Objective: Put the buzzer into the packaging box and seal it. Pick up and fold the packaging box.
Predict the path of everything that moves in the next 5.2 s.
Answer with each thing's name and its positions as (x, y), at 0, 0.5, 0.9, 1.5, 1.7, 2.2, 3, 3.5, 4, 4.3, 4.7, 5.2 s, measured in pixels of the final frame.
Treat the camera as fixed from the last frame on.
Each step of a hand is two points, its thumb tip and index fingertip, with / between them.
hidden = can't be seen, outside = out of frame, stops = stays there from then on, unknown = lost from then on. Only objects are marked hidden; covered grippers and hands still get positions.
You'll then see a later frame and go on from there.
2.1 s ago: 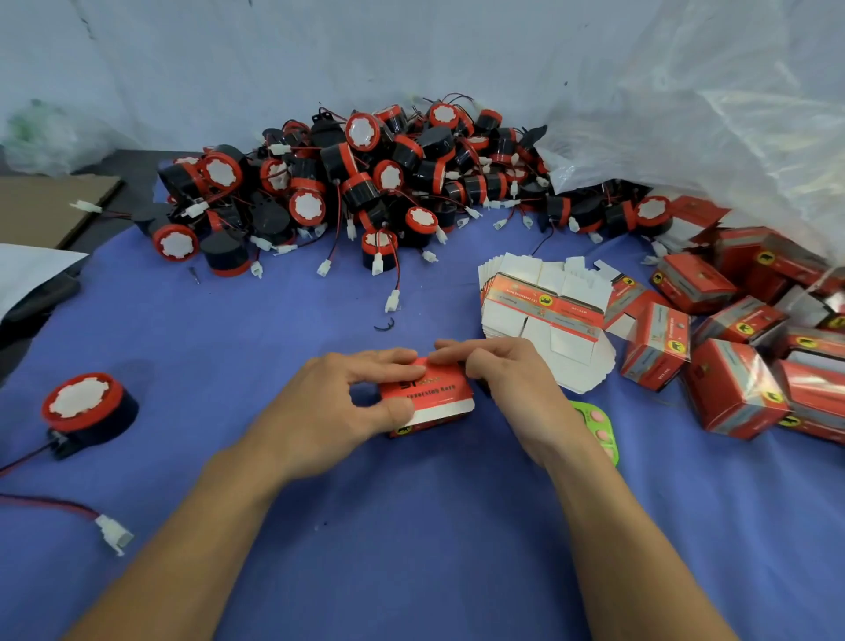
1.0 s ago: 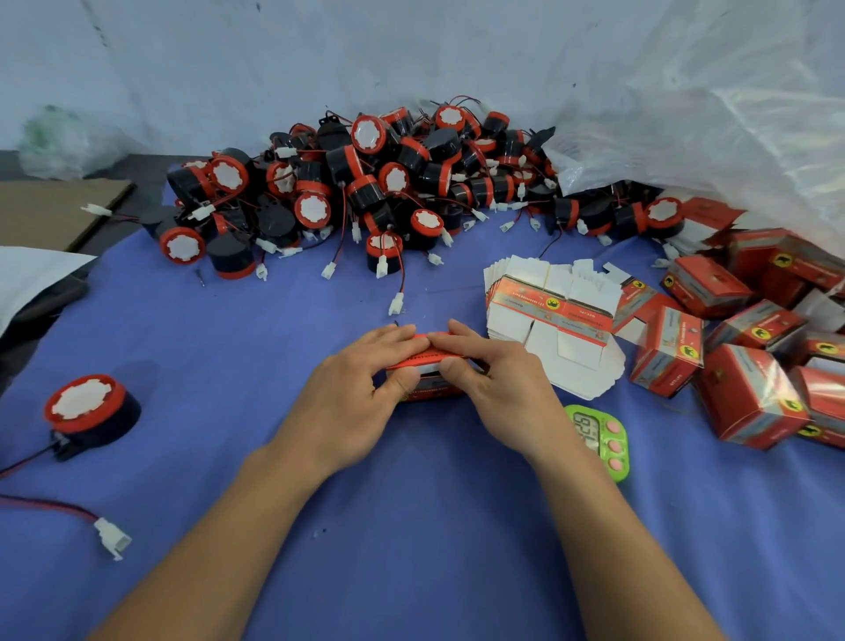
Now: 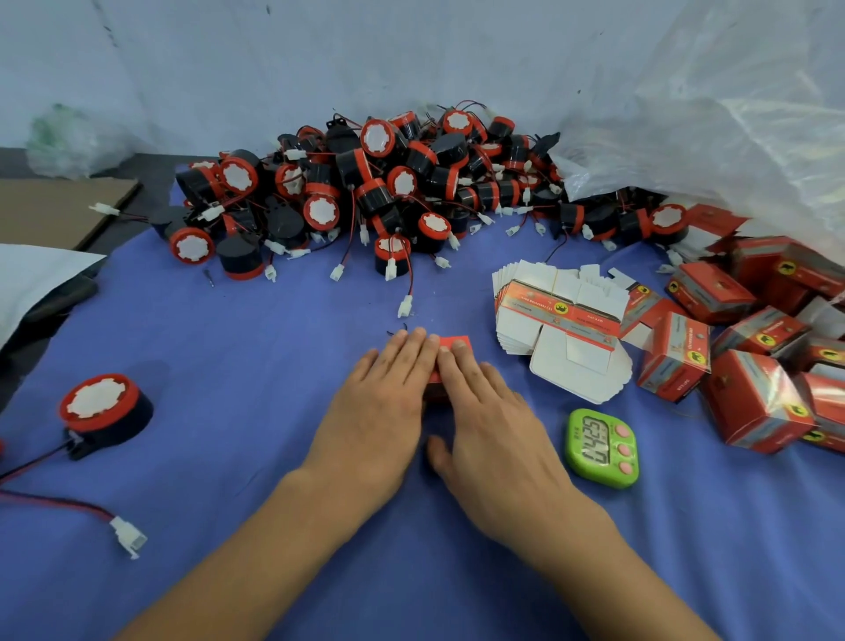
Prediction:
red packaging box: (442, 365) (440, 369) (449, 380) outside outside stops
red packaging box with white flaps: (561, 317) (561, 317) (561, 317) (561, 317) (561, 317) (557, 312) (557, 324) (569, 315) (598, 293) (609, 276) (589, 279) (605, 285)
stack of flat box blanks: (560, 326) (560, 326) (560, 326) (560, 326) (560, 326) (556, 324) (559, 331) (571, 336) (623, 332) (618, 329) (578, 325) (578, 325)
left hand: (423, 390)/(431, 327) (425, 356)/(422, 314) (450, 385)/(437, 325) (672, 316)/(670, 268) (557, 306)/(565, 273) (520, 311)/(518, 298) (553, 307)/(578, 280) (510, 279)/(518, 278) (558, 299)/(578, 255) (580, 295)/(583, 272) (549, 312)/(559, 307) (523, 303)/(535, 310)
right hand: (429, 433)/(439, 339) (448, 369)/(463, 330) (456, 403)/(485, 348) (789, 283)/(781, 281) (663, 308)/(666, 281) (534, 331)/(566, 290) (600, 323)/(601, 302) (642, 274)/(626, 270) (620, 265)/(628, 277) (639, 227)/(652, 227) (632, 200)/(630, 217) (668, 278)/(658, 277)

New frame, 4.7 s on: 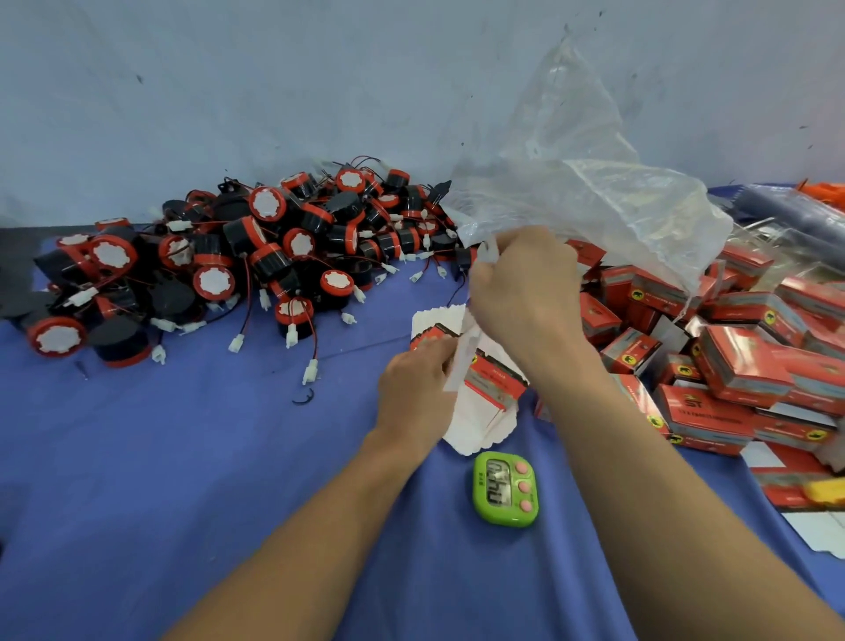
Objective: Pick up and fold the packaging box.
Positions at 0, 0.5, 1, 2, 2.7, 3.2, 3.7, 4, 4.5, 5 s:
red packaging box with white flaps: (470, 333) (488, 335) (465, 346) (270, 406) (298, 402) (315, 387) (325, 376) (324, 378) (292, 412) (303, 408)
left hand: (448, 360)/(456, 355) (423, 356)/(432, 363) (401, 320)/(421, 324) (237, 381)/(268, 366) (302, 399)/(322, 353) (319, 433)/(322, 334) (336, 415)/(326, 352) (293, 408)/(300, 374) (248, 396)/(261, 372) (243, 394)/(262, 354)
right hand: (494, 261)/(494, 276) (540, 320)/(532, 319) (499, 330)/(493, 312) (292, 472)/(285, 389) (279, 448)/(321, 336) (332, 409)/(328, 355) (352, 417)/(332, 396) (342, 412)/(363, 344) (309, 431)/(317, 438) (306, 415)/(318, 423)

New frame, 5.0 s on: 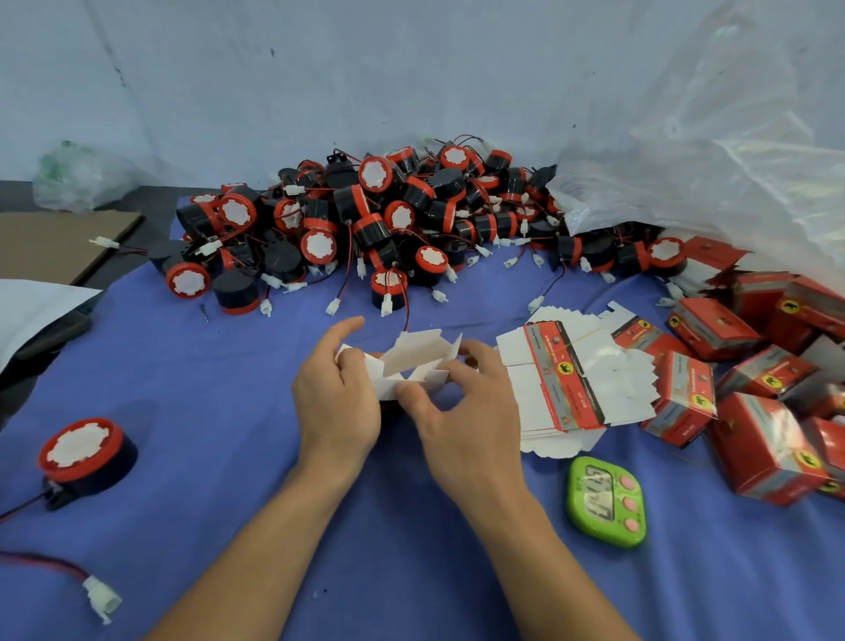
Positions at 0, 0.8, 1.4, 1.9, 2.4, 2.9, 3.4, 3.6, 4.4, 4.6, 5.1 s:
red packaging box with white flaps: (403, 373) (405, 400) (399, 396) (390, 400) (396, 400) (400, 410) (397, 424) stops
left hand: (343, 352)/(362, 316) (357, 349)/(350, 309) (390, 392)/(392, 354) (365, 389)/(396, 354) (371, 386)/(402, 340) (384, 390)/(413, 364) (385, 397)/(409, 395) (396, 407)/(410, 386) (383, 390)/(404, 366) (380, 382)/(403, 365) (377, 378)/(408, 362)
right hand: (400, 381)/(412, 392) (413, 384)/(434, 345) (414, 390)/(423, 358) (423, 369)/(403, 352) (412, 375)/(398, 355) (433, 387)/(411, 380) (424, 400)/(399, 385) (413, 402)/(408, 381) (417, 402)/(405, 389) (420, 393)/(404, 392) (416, 386)/(401, 383)

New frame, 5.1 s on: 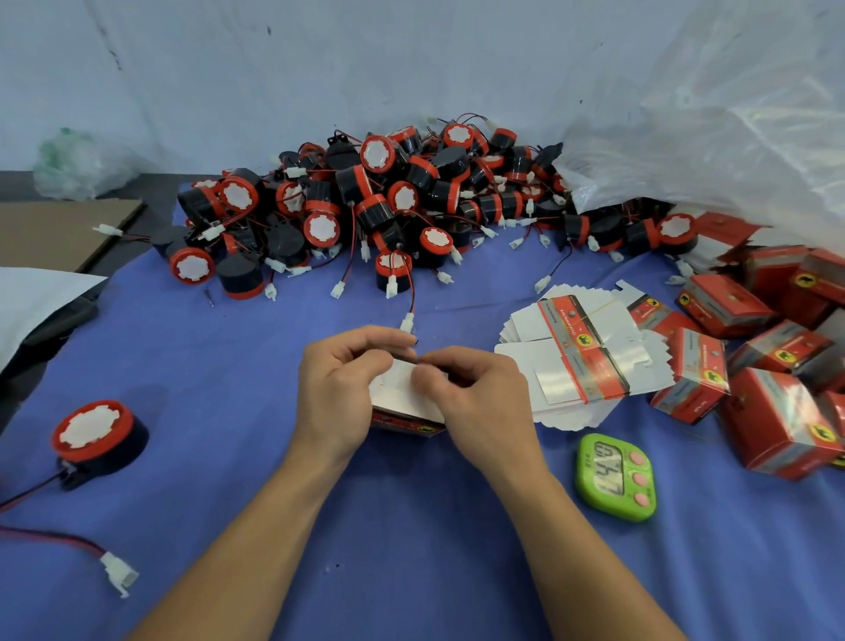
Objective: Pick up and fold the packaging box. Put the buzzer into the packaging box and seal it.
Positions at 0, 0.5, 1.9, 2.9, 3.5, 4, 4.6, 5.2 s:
red packaging box with white flaps: (405, 399) (423, 372) (359, 337) (389, 362) (390, 401) (406, 387) (408, 386) (414, 384)
red and black buzzer with wire: (392, 270) (392, 270) (393, 273) (452, 385) (395, 354) (407, 384) stops
left hand: (384, 357)/(415, 341) (389, 330)/(368, 271) (315, 319)/(320, 303) (355, 327)/(361, 315) (388, 343)/(404, 323) (395, 343)/(416, 326) (394, 346)/(411, 347) (382, 348)/(401, 332)
right hand: (423, 365)/(407, 362) (431, 395)/(417, 353) (432, 259)/(423, 261) (506, 374)/(454, 352) (376, 393)/(382, 329) (398, 400)/(393, 364) (409, 425)/(409, 397) (453, 350)/(453, 354)

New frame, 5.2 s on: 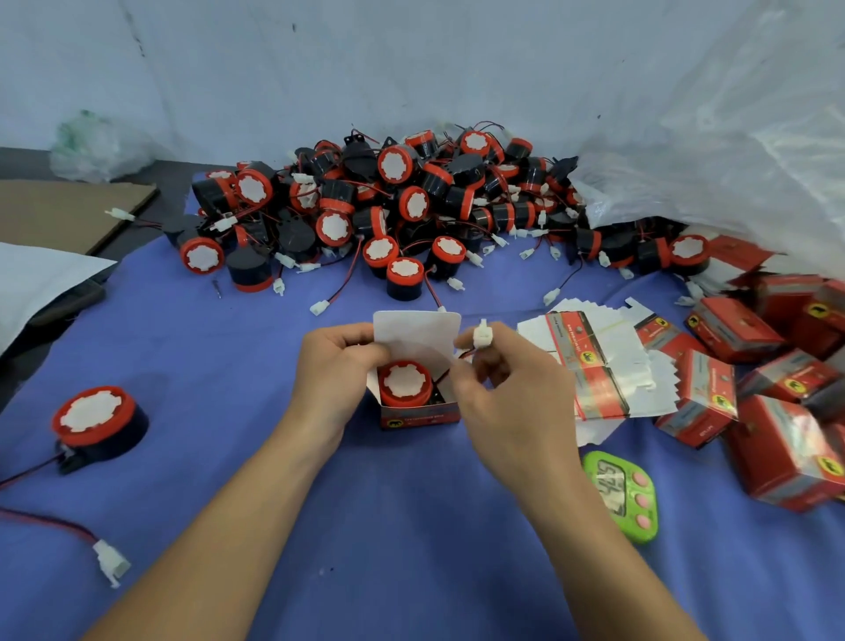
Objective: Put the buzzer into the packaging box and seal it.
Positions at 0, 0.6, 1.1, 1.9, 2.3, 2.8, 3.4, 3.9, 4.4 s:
red packaging box with white flaps: (419, 390) (418, 390) (433, 383) (428, 393) (438, 391) stops
red and black buzzer with wire: (407, 386) (412, 389) (422, 381) (426, 382) (427, 384) (430, 383) (431, 386) stops
left hand: (388, 351)/(409, 336) (396, 339)/(411, 315) (420, 387)/(404, 294) (402, 398)/(424, 327) (407, 398)/(428, 327) (416, 390)/(413, 304) (406, 395)/(426, 319) (406, 401)/(436, 335) (407, 404)/(440, 332)
right hand: (460, 359)/(461, 362) (430, 381)/(425, 388) (486, 392)/(456, 385) (456, 371)/(423, 358) (488, 370)/(459, 387) (488, 368)/(456, 386) (491, 373)/(469, 380) (478, 372)/(474, 373) (476, 380)/(475, 396)

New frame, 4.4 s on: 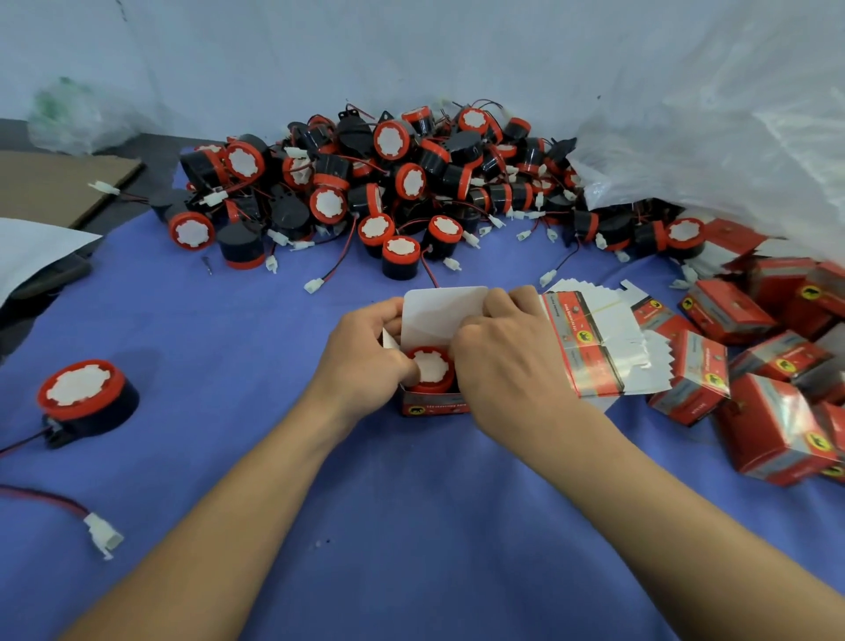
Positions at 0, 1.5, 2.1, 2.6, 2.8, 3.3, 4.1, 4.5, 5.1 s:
red packaging box with white flaps: (436, 370) (451, 381) (439, 374) (444, 378) (447, 375) (443, 380) (435, 376) stops
left hand: (404, 382)/(437, 310) (419, 385)/(445, 320) (418, 361)/(447, 340) (445, 381)/(461, 348) (447, 383)/(458, 342) (440, 378)/(453, 350) (425, 369)/(447, 351) (412, 363)/(433, 345) (412, 361)/(434, 351)
right hand: (473, 357)/(473, 373) (509, 362)/(498, 325) (453, 360)/(438, 337) (446, 386)/(438, 344) (446, 385)/(443, 339) (452, 366)/(443, 336) (448, 363)/(441, 337) (459, 368)/(441, 343) (457, 353)/(442, 347)

